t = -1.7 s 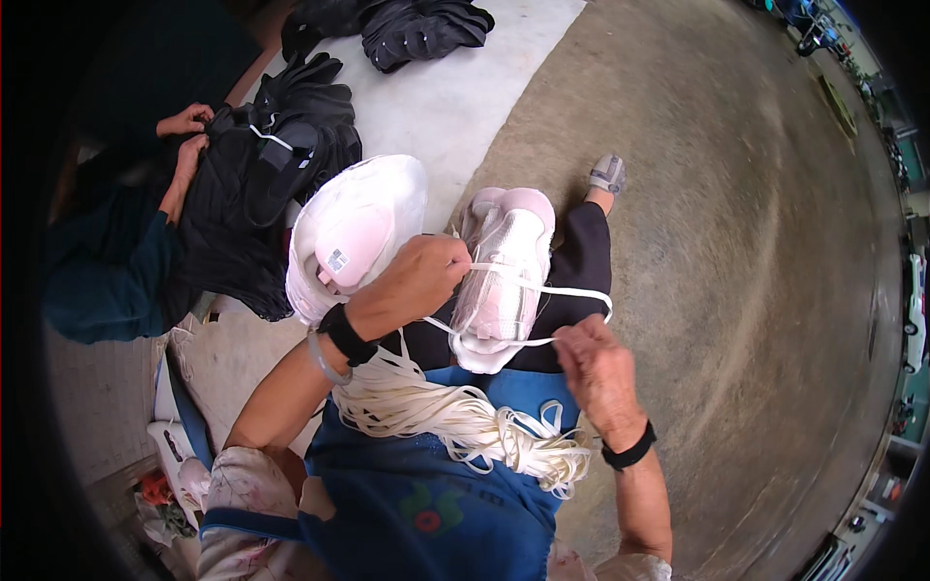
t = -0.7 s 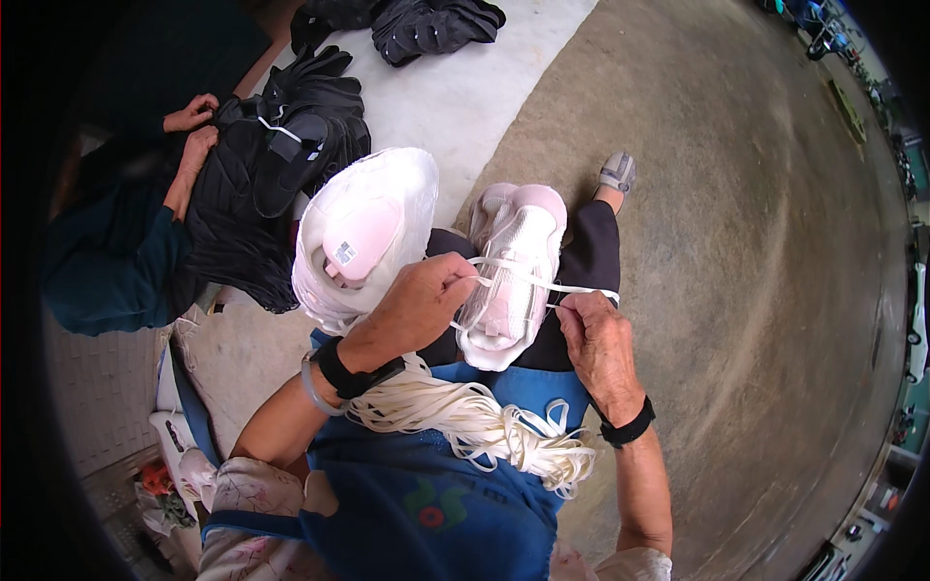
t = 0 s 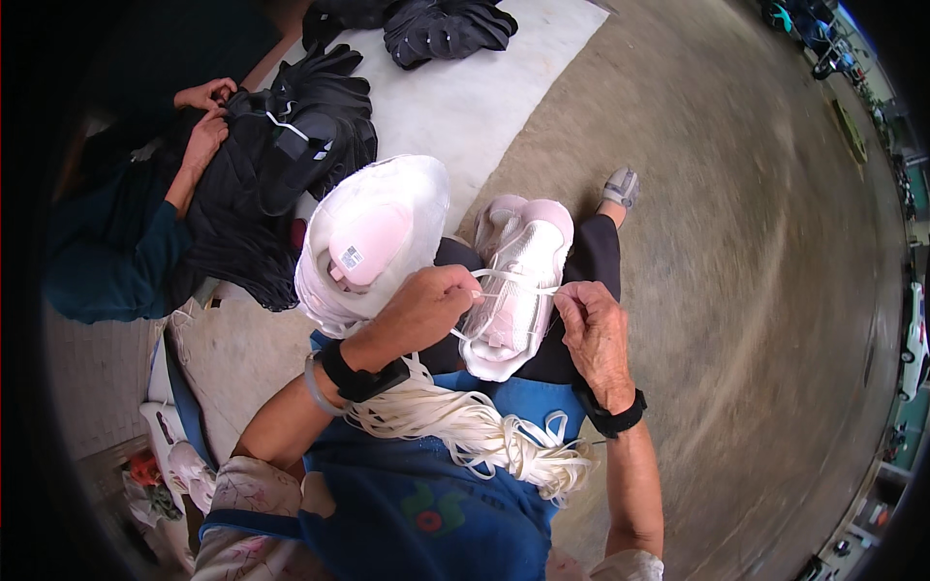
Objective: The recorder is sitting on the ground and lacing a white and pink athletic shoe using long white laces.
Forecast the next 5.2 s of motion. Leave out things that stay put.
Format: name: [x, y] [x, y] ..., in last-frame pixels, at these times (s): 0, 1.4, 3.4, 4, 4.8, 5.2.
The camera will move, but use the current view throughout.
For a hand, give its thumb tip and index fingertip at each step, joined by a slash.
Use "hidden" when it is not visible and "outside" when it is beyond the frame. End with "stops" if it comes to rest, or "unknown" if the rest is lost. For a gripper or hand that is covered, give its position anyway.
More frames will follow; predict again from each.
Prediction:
long white shoelace: [526, 288] [536, 288] [561, 276] [505, 315] [543, 373] [553, 396]
left hand: [475, 293]/[471, 300] [490, 277]/[484, 272] [483, 293]/[496, 265] [494, 302]/[496, 332] [568, 528]/[565, 519] [541, 509]/[542, 504]
right hand: [563, 298]/[563, 296] [543, 312]/[561, 297] [500, 287]/[509, 282] [510, 420]/[500, 420] [549, 342]/[515, 344] [571, 449]/[556, 456]

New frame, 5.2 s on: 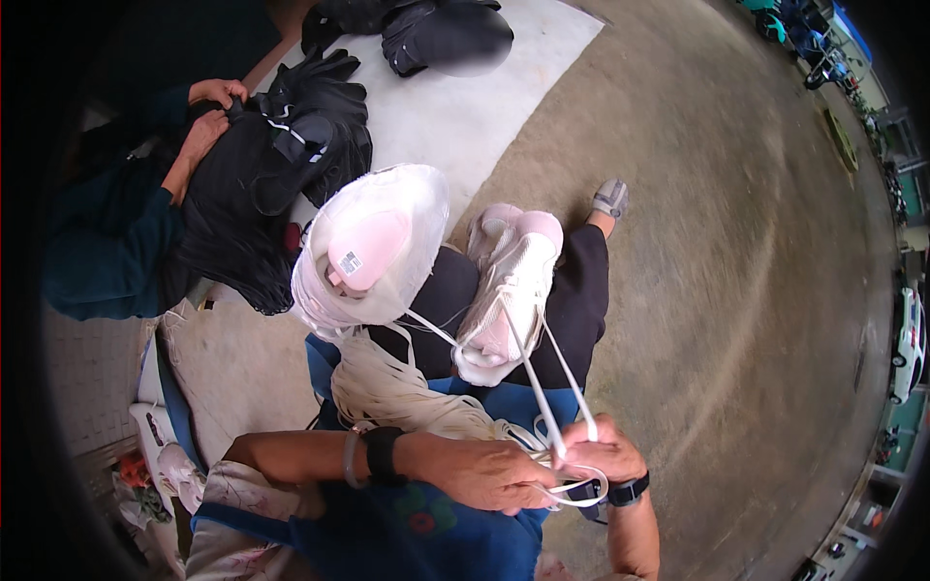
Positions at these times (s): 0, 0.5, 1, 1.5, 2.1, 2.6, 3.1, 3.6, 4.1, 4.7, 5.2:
long white shoelace: [545, 399] [530, 403] [491, 393] [504, 313] [497, 304] [495, 362] [495, 365] [490, 364] [487, 364] [495, 371] [495, 342]
left hand: [535, 509]/[536, 504] [501, 290]/[489, 289] [516, 312]/[517, 341] [498, 324]/[481, 326] [491, 289]/[482, 283] [503, 291]/[505, 277] [501, 286]/[496, 276] [495, 295]/[479, 294] [482, 336]/[473, 332] [493, 351]/[477, 350] [506, 408]/[483, 406]
right hand: [563, 451]/[549, 458] [551, 457]/[530, 457] [463, 472]/[440, 452] [518, 338]/[529, 304] [524, 341]/[512, 298] [531, 323]/[532, 284] [533, 321]/[543, 301] [528, 328]/[541, 302] [530, 325]/[535, 293] [533, 328]/[536, 298] [517, 372]/[510, 345]

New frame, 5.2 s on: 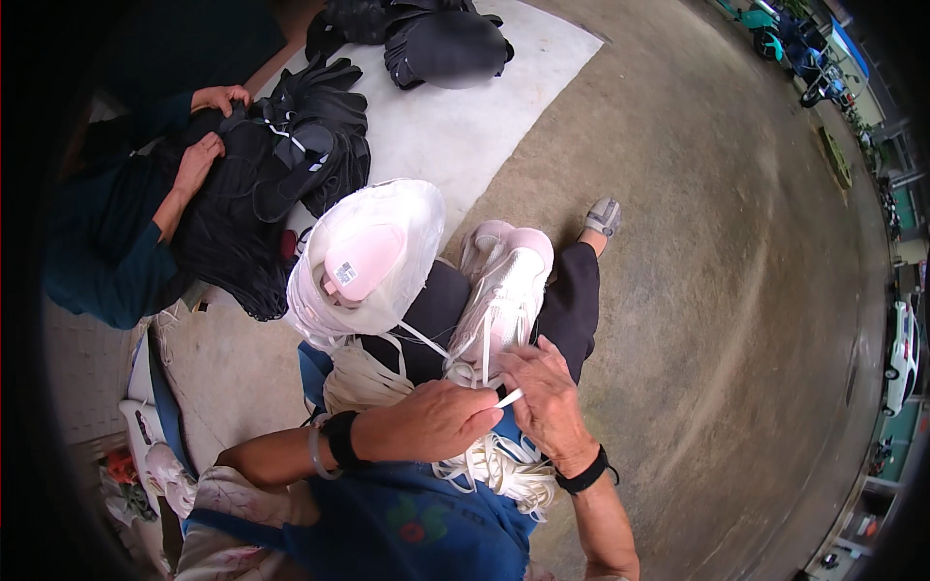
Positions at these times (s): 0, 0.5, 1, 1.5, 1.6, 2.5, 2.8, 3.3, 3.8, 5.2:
long white shoelace: [485, 356] [441, 443] [469, 420] [435, 465] [423, 451] [347, 430] [450, 451] [485, 350] [554, 362] [744, 417]
left hand: [494, 420]/[472, 418] [413, 467]/[400, 489] [432, 377]/[433, 398] [470, 430]/[460, 442] [454, 394]/[459, 417] [392, 327]/[444, 391] [440, 439]/[445, 458] [405, 451]/[427, 465] [441, 292]/[468, 264] [563, 356]/[573, 351]
right hand: [507, 385]/[500, 360] [569, 405]/[534, 414] [384, 497]/[381, 486] [330, 579]/[322, 555] outside/[329, 570] [547, 439]/[523, 430] [544, 402]/[544, 384] [491, 332]/[485, 314] [684, 354]/[639, 376] [899, 458]/[889, 441]

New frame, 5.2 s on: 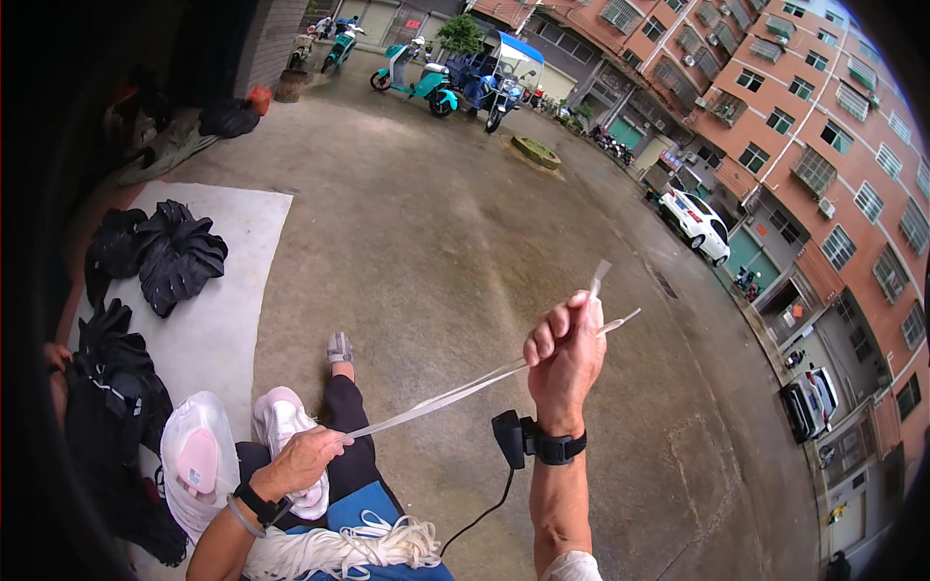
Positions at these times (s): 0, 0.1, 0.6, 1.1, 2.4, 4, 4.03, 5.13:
long white shoelace: [446, 398] [446, 399] [431, 426] [374, 489] [316, 479] stops
left hand: [340, 450]/[346, 444] [340, 451]/[346, 444] [343, 456]/[348, 450] [314, 446]/[339, 450] [348, 511]/[345, 514] [297, 481]/[316, 477] [298, 482]/[313, 476] [319, 495]/[338, 512]
right hand: [599, 302]/[573, 306] [610, 306]/[584, 308] [643, 329]/[616, 364] [703, 488]/[660, 499] [320, 481]/[324, 477] [325, 503]/[318, 497] [324, 502]/[317, 496] [311, 464]/[298, 475]

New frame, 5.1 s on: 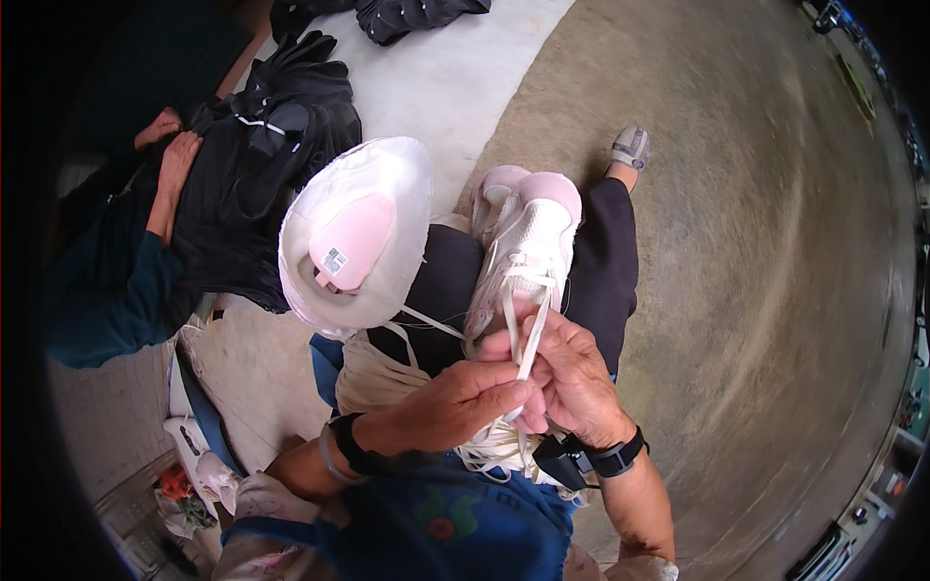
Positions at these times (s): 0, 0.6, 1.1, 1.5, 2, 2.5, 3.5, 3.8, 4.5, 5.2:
long white shoelace: [525, 352] [516, 290] [504, 289] [510, 294] [537, 293] [534, 292] [531, 292] stops
left hand: [526, 389]/[534, 416] [231, 336]/[238, 346] [171, 344]/[173, 343] [349, 300]/[362, 275] [476, 294]/[472, 286] [472, 279]/[464, 275] [467, 306]/[459, 307] [474, 293]/[464, 295] [479, 288]/[471, 288] [491, 276]/[484, 282]
right hand: [540, 320]/[507, 322] [632, 293]/[623, 299] [649, 276]/[642, 277] [575, 354]/[578, 335] [605, 353]/[603, 345] [564, 372]/[562, 357] [588, 342]/[585, 330] [579, 310]/[578, 304] [577, 304]/[576, 309] [569, 292]/[572, 300]

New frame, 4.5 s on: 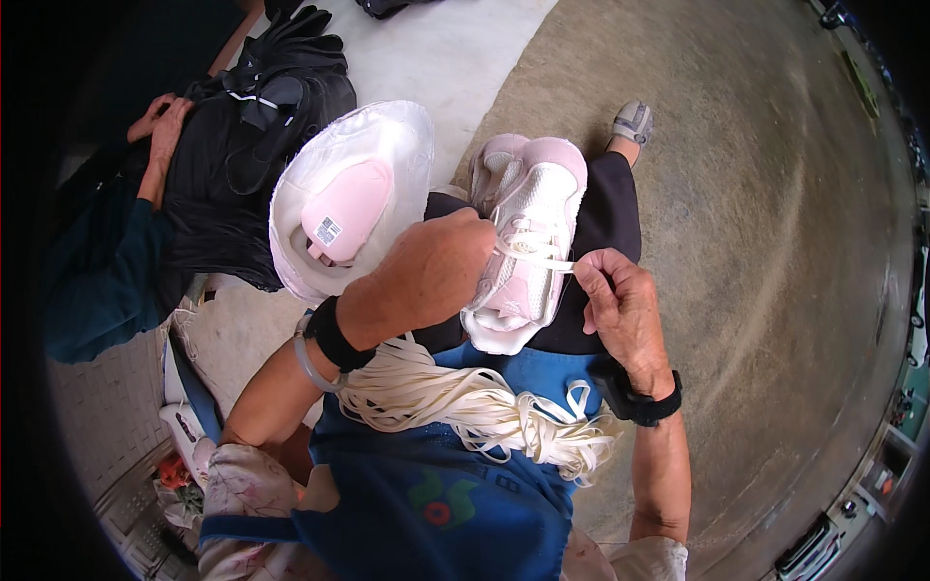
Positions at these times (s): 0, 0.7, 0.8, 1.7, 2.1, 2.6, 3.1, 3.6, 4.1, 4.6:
long white shoelace: [535, 260] [529, 260] [528, 259] [541, 252] [540, 246] [536, 259] [521, 228] [520, 229] [538, 265] [547, 268]
left hand: [479, 258]/[470, 258] [492, 245]/[485, 251] [478, 264]/[472, 266] [494, 284]/[498, 241] [490, 286]/[485, 236] [487, 292]/[490, 239] [485, 286]/[493, 238] [480, 289]/[491, 234] [488, 299]/[506, 276] [497, 391]/[497, 386]
right hand: [581, 276]/[579, 282] [573, 264]/[575, 272] [567, 280]/[568, 287] [568, 291]/[574, 269] [554, 295]/[561, 263] [475, 346]/[469, 329] [509, 258]/[515, 251] [503, 259]/[511, 255] [539, 321]/[534, 318] [575, 323]/[582, 324]

